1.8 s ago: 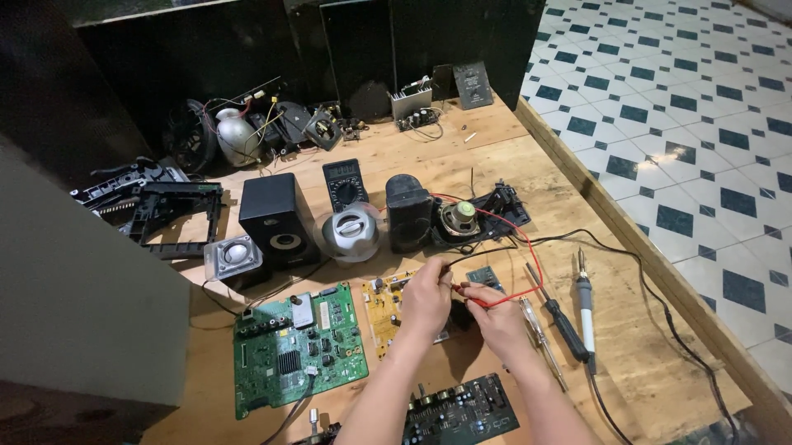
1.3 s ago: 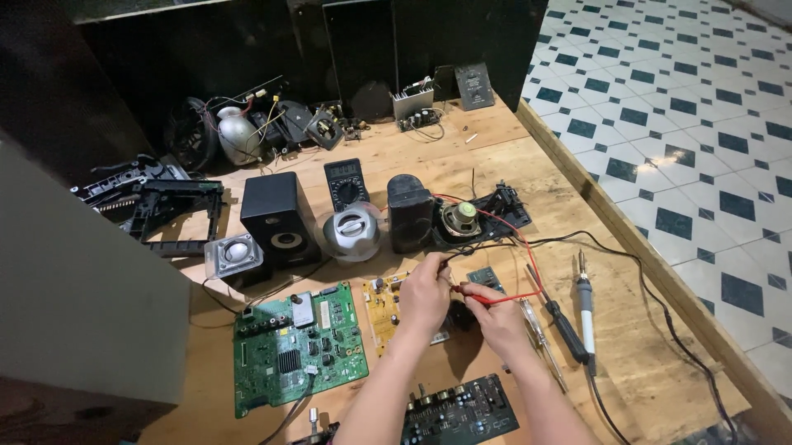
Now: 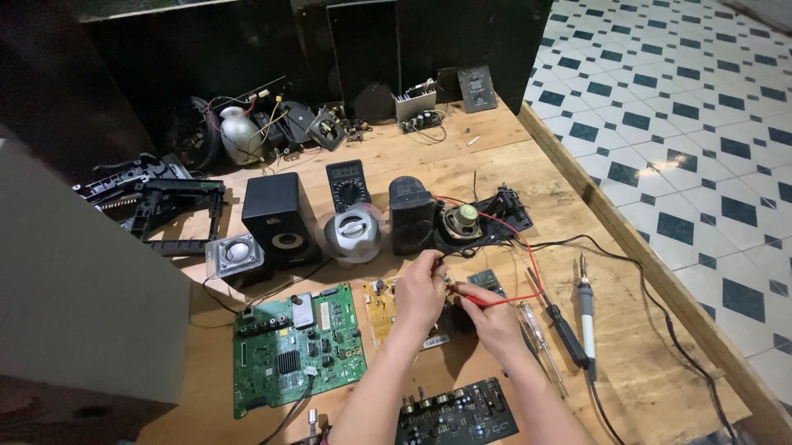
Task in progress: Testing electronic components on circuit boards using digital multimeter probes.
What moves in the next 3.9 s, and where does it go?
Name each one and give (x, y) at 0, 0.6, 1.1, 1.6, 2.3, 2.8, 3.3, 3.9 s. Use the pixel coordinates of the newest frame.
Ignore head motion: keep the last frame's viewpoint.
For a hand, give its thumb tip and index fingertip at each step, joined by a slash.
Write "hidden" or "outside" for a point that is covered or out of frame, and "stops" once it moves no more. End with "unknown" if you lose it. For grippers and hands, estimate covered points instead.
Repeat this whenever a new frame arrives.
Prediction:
red multimeter probe: (476, 300) (482, 303) (496, 299) (481, 294) (452, 270) stops
black multimeter probe: (437, 265) (405, 281) (391, 276) (398, 280) (418, 287) (414, 288) (407, 286) (403, 285)
left hand: (443, 266)/(442, 258) (414, 285)/(412, 278) (401, 281)/(397, 275) (408, 281)/(407, 281) (423, 291)/(423, 288) (421, 293)/(422, 288) (415, 289)/(413, 285) (411, 284)/(410, 283)
right hand: (460, 301)/(455, 290) (484, 289)/(474, 305) (492, 293)/(477, 296) (470, 285)/(466, 295) (445, 265)/(448, 280) (446, 276)/(447, 276) (446, 268)/(443, 266) (446, 267)/(444, 269)

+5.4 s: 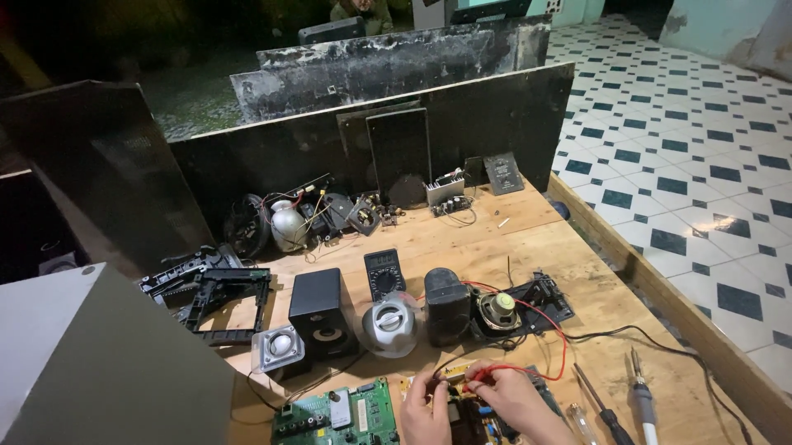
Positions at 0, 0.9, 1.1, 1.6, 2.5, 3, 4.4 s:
right hand: (470, 385)/(468, 386) (471, 386)/(462, 388) (470, 388)/(462, 387) (471, 389)/(461, 390) (467, 393)/(473, 411) (471, 389)/(470, 397) (468, 386)/(464, 394)

